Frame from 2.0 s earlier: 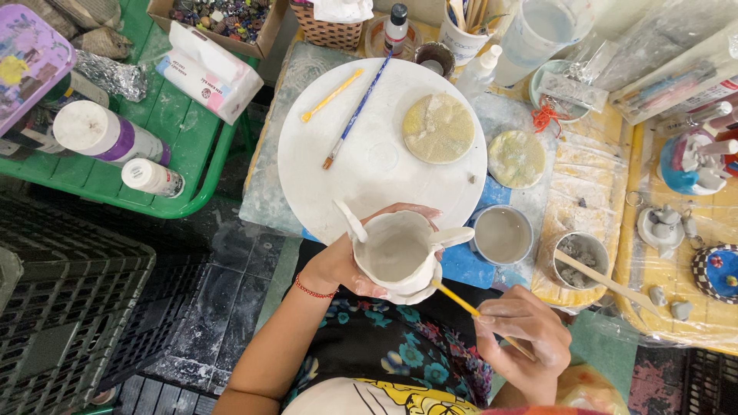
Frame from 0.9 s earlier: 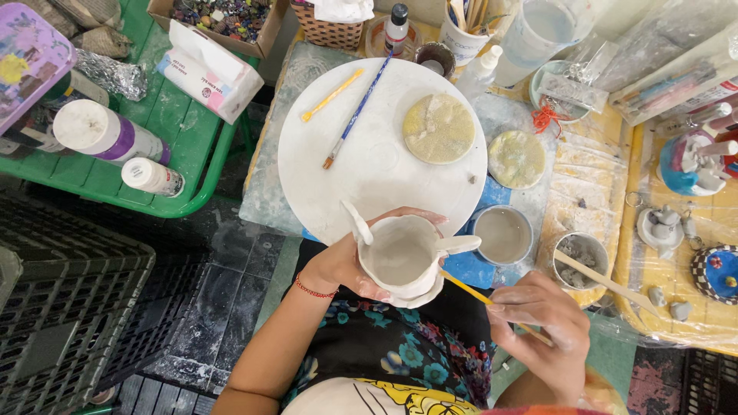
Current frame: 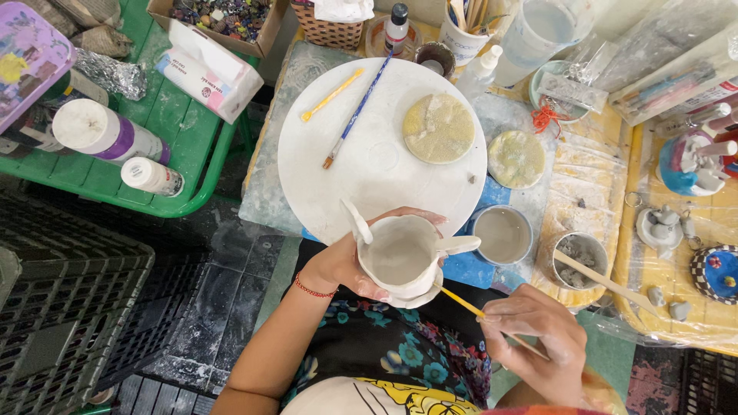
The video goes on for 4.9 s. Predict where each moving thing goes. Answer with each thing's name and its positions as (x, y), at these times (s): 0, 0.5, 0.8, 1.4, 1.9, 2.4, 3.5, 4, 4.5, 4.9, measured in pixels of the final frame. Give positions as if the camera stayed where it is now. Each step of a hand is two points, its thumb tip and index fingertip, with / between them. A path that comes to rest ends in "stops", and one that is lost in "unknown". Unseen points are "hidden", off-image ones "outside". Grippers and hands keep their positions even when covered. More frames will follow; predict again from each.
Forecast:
white clay cup with ear-like handles: (402, 257) (402, 254) (415, 255) (428, 256) (428, 243) (409, 239) (404, 234) (404, 234) (410, 236) (417, 247)
thin yellow paintbrush: (489, 319) (482, 338) (547, 264) (527, 256) (516, 254) (540, 281) (466, 264) (464, 269) (476, 221) (431, 207)
left hand: (378, 297)/(442, 222) (379, 294)/(440, 219) (410, 306)/(444, 216) (424, 306)/(451, 221) (426, 292)/(442, 198) (390, 261)/(432, 207) (386, 261)/(431, 195) (389, 260)/(427, 190) (425, 259)/(403, 196) (417, 256)/(413, 221)
right hand: (481, 322)/(500, 327) (485, 341)/(503, 339) (546, 272)/(553, 268) (518, 254)/(521, 246) (511, 257)/(511, 248) (553, 284)/(566, 283) (470, 268)/(481, 269) (477, 277)/(487, 277) (476, 231)/(479, 223) (448, 228)/(455, 211)

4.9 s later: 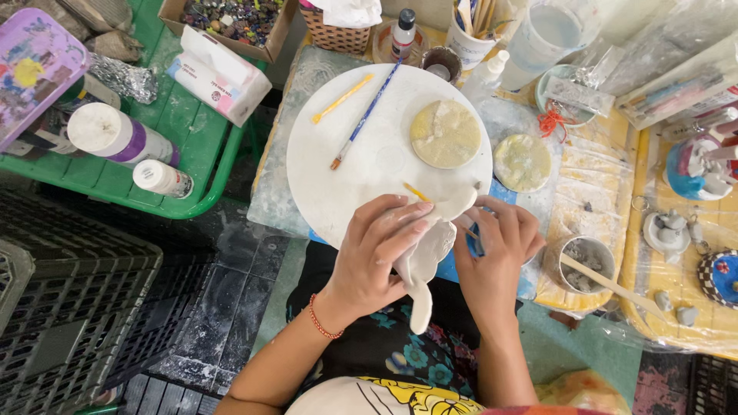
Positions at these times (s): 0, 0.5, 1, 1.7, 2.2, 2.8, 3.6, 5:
white clay cup with ear-like handles: (427, 248) (429, 232) (443, 224) (477, 236) (484, 238) stops
left hand: (426, 258)/(423, 222) (419, 245)/(427, 193) (412, 221)/(441, 198) (461, 262)/(425, 167) (470, 266)/(429, 159) (471, 266)/(439, 163) stops
right hand: (457, 230)/(464, 213) (491, 275)/(496, 215) (437, 270)/(486, 218) (489, 289)/(500, 241) (489, 292)/(515, 242) (490, 295)/(518, 244) (491, 295)/(519, 245) (485, 288)/(520, 244)

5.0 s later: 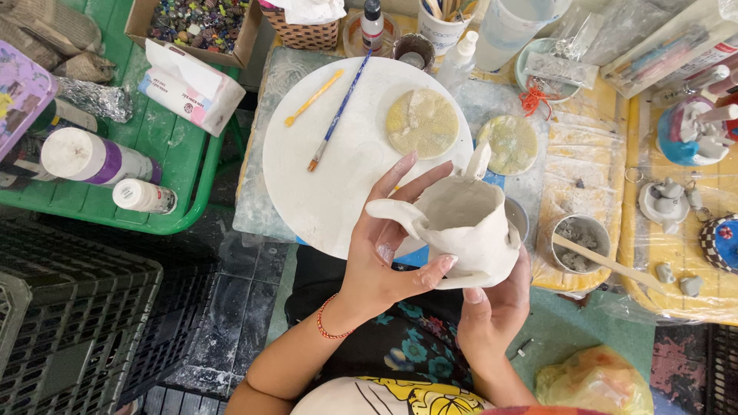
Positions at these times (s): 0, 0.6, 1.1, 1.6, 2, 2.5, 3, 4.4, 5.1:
left hand: (451, 266)/(411, 156) (448, 262)/(412, 158) (452, 265)/(413, 158) (445, 264)/(412, 160) (449, 263)/(415, 159) (443, 262)/(413, 161) (444, 263)/(412, 159) (440, 262)/(414, 161) (437, 250)/(402, 154)
right hand: (472, 281)/(508, 231) (478, 279)/(508, 228) (473, 280)/(509, 230) (478, 280)/(508, 229) (471, 280)/(507, 229) (476, 281)/(507, 230) (475, 282)/(506, 231) (477, 283)/(508, 230) (492, 277)/(489, 227)

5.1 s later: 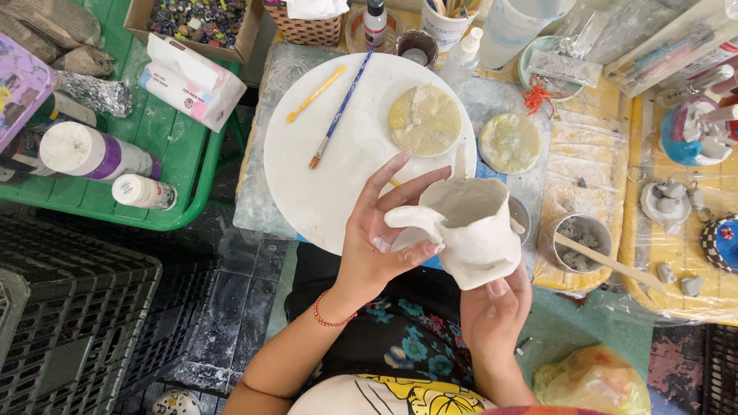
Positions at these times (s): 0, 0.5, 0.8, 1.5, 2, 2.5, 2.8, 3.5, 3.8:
white clay cup with ear-like handles: (472, 229) (475, 233) (478, 236) (469, 248) (427, 254) (363, 272) (342, 252) (432, 236) (408, 231)
long blue paintbrush: (341, 110) (341, 110) (341, 110) (341, 110) (341, 110) (341, 110) (341, 110) (411, 135) (430, 116)
left hand: (440, 248)/(405, 151) (443, 261)/(407, 163) (417, 264)/(420, 208) (430, 289)/(434, 253) (402, 316)/(364, 150) (368, 345)/(410, 236) (339, 304)/(380, 209) (430, 268)/(450, 212) (397, 253)/(437, 198)
right hand: (494, 275)/(491, 225) (495, 286)/(506, 223) (495, 283)/(503, 224) (494, 292)/(494, 231) (468, 292)/(459, 229) (414, 297)/(403, 232) (451, 255)/(425, 227) (423, 134)/(418, 129) (442, 133)/(439, 118)

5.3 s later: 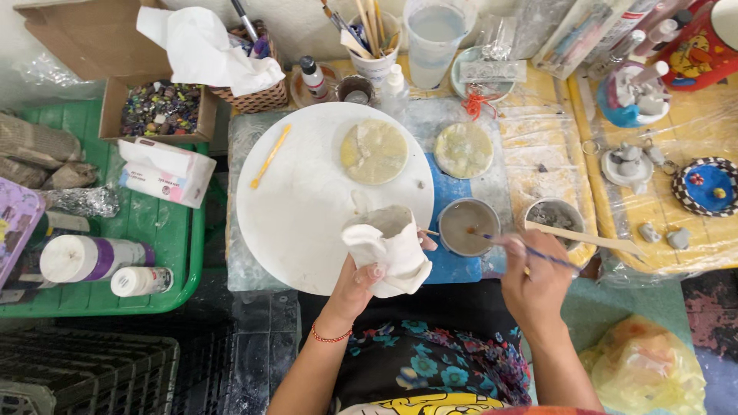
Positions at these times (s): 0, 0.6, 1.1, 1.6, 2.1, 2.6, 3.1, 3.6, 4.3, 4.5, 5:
long blue paintbrush: (525, 249) (511, 284) (501, 313) (503, 278) (523, 283) (515, 281) (536, 266) (530, 269) (526, 265) (530, 281) (524, 273)
left hand: (377, 268)/(388, 231) (373, 257)/(386, 225) (368, 252)/(389, 220) (370, 257)/(386, 228) (351, 260)/(381, 247) (361, 265)/(385, 240) (354, 259)/(380, 230) (352, 254)/(378, 228) (346, 252)/(377, 237) stops
right hand: (514, 236)/(500, 242) (537, 289)/(516, 269) (522, 311)/(493, 288) (523, 288)/(500, 266) (546, 279)/(535, 263) (547, 285)/(524, 264) (571, 275)/(551, 255) (545, 269)/(521, 250) (541, 269)/(513, 257) (563, 282)/(535, 265) (560, 277)/(536, 260)

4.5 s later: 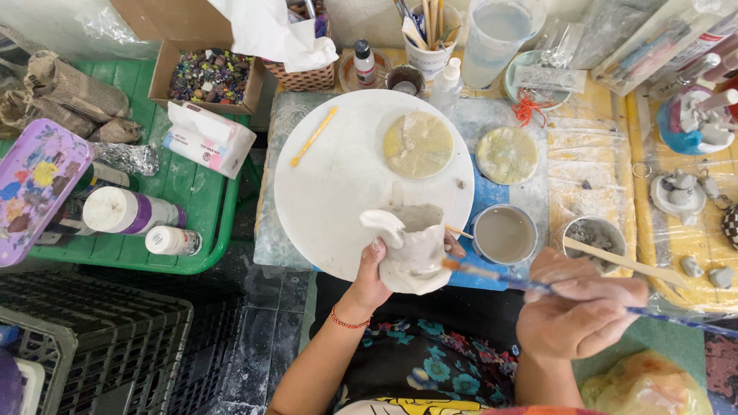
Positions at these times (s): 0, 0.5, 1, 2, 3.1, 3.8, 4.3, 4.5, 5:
white clay cup with ear-like handles: (412, 248) (411, 249) (404, 246) (412, 254) (392, 255) (407, 251) (427, 230) (432, 227) (429, 215)
long blue paintbrush: (586, 299) (583, 291) (581, 292) (553, 337) (577, 294) (556, 247) (614, 274) (626, 273) (556, 311)
left hand: (375, 244)/(408, 234) (373, 244)/(406, 232) (362, 234)/(415, 227) (379, 251)/(443, 240) (341, 239)/(418, 243) (368, 245)/(414, 231) (427, 252)/(431, 213) (445, 272)/(437, 215) (457, 252)/(411, 184)
right hand: (613, 305)/(582, 283) (611, 299)/(583, 278) (604, 304)/(586, 275) (559, 346)/(521, 315) (600, 294)/(579, 288) (545, 239)/(541, 244) (644, 276)/(612, 270) (646, 274)/(625, 270) (561, 316)/(565, 295)

